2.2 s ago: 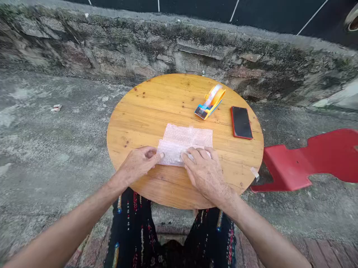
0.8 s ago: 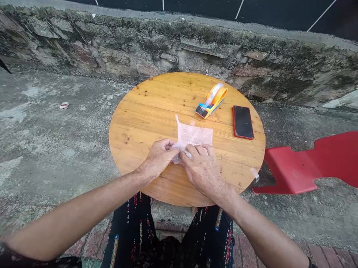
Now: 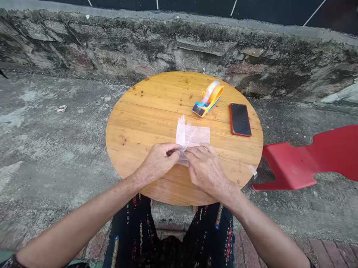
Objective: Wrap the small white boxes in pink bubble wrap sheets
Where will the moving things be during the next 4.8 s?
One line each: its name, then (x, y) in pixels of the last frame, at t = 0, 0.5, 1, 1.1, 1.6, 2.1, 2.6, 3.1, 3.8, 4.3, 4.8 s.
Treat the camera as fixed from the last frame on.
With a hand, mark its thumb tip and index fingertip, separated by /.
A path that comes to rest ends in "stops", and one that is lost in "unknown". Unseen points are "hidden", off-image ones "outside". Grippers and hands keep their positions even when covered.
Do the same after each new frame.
left hand: (180, 152)/(185, 150) (182, 154)/(184, 156) (182, 155)/(182, 157) (182, 155)/(181, 158) (181, 154)/(180, 159) (182, 155)/(180, 159) (181, 154)/(179, 159) (181, 155)/(180, 159) (182, 156)/(185, 156) (184, 157)/(187, 159) (177, 160)/(184, 147)
right hand: (191, 161)/(183, 158) (211, 158)/(203, 153) (209, 164)/(207, 169) (205, 161)/(206, 165) (200, 160)/(203, 159) (196, 159)/(197, 153) (190, 157)/(190, 154) (191, 155)/(189, 152) (194, 146)/(196, 149) (189, 144)/(192, 146) (193, 145)/(188, 148)

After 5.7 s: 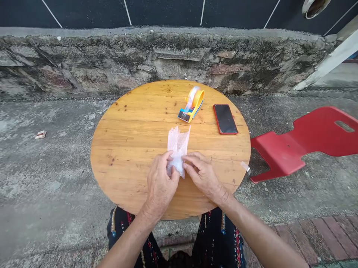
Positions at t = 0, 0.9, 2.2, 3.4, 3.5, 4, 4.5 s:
pink bubble wrap with small white box inside: (177, 153) (177, 152) (177, 152) (177, 150) (178, 151) (179, 154) (174, 160)
left hand: (172, 167)/(173, 153) (167, 166)/(167, 155) (174, 165)/(180, 151) (175, 164)/(183, 153) (175, 164)/(183, 153) (175, 165)/(183, 154) (174, 164)/(167, 147)
right hand: (186, 165)/(181, 161) (184, 167)/(177, 161) (183, 168)/(178, 154) (177, 143)/(177, 137) (175, 143)/(177, 140) (177, 150)/(178, 149) (174, 155)/(175, 155)

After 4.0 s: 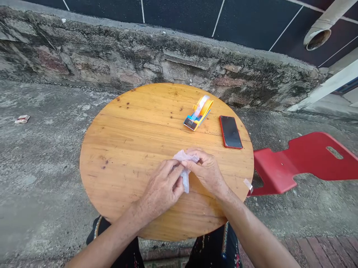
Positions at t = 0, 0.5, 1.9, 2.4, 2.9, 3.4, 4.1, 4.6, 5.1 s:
pink bubble wrap with small white box inside: (184, 165) (178, 172) (177, 178) (177, 177) (178, 182) (179, 181) (176, 181) (177, 176) (179, 175)
left hand: (178, 177)/(188, 166) (177, 176)/(172, 156) (168, 185)/(179, 175) (169, 185)/(176, 180) (169, 194)/(177, 188) (177, 188)/(176, 183) (177, 193)/(177, 184) (180, 187)/(176, 173) (181, 182)/(176, 172)
right hand: (183, 161)/(183, 160) (179, 166)/(181, 167) (184, 185)/(174, 178) (185, 188)/(176, 179) (185, 200)/(175, 185) (182, 190)/(177, 185) (179, 188)/(178, 183) (178, 178)/(179, 174) (179, 175)/(180, 171)

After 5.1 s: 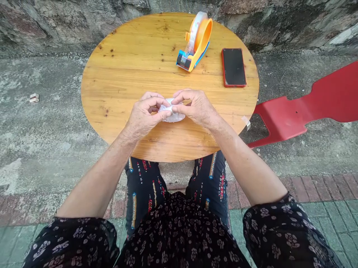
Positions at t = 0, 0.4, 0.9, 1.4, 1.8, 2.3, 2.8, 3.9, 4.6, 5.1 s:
smartphone in red case: (234, 67) (234, 67) (234, 67) (234, 67) (234, 67) (235, 65) (245, 75) (222, 159) (225, 165) (226, 160)
left hand: (174, 115)/(170, 108) (176, 117)/(171, 111) (177, 123)/(172, 115) (173, 125)/(171, 115) (173, 128)/(170, 108) (170, 123)/(175, 108) (191, 145)/(189, 118) (196, 139)/(226, 141) (200, 142)/(226, 148) (201, 139)/(226, 142)
right hand: (172, 109)/(173, 107) (172, 113)/(174, 111) (176, 118)/(173, 117) (188, 114)/(181, 110) (228, 92)/(222, 89) (226, 77)/(245, 64) (245, 93)/(258, 74) (239, 173)/(239, 147) (252, 179)/(245, 159) (246, 177)/(241, 158)

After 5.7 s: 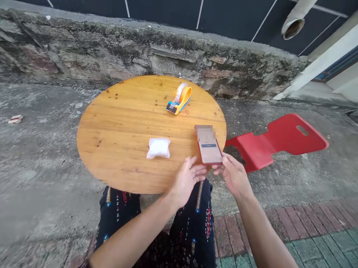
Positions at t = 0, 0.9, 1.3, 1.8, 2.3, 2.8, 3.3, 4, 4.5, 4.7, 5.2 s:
smartphone in red case: (209, 144) (208, 112) stops
left hand: (190, 157)/(203, 158) (156, 198)/(163, 193) (144, 163)/(146, 144) (154, 156)/(156, 135) (153, 158)/(156, 140) (153, 164)/(157, 143) (155, 153)/(157, 143) (158, 160)/(159, 149) (161, 157)/(157, 144) stops
right hand: (222, 158)/(218, 154) (213, 125)/(215, 121) (206, 128)/(210, 118) (168, 153)/(161, 135) (174, 154)/(167, 137) (172, 164)/(169, 148) (170, 152)/(167, 145) (168, 161)/(163, 153) (169, 153)/(166, 153) stops

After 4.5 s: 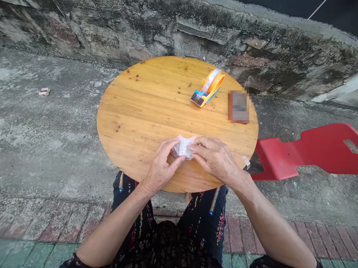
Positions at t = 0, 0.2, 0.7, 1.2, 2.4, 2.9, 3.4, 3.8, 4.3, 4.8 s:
left hand: (184, 156)/(181, 141) (184, 156)/(181, 141) (180, 156)/(181, 138) (181, 156)/(182, 140) (181, 157)/(183, 142) (182, 157)/(181, 143) (186, 160)/(185, 150) (186, 160)/(185, 150) (184, 159)/(184, 148) (186, 155)/(186, 144)
right hand: (193, 153)/(189, 152) (193, 150)/(190, 153) (194, 152)/(188, 150) (190, 154)/(188, 153) (192, 155)/(190, 156) (203, 157)/(201, 153) (193, 159)/(192, 155) (192, 154)/(191, 154) (197, 151)/(193, 152) (194, 152)/(192, 155)

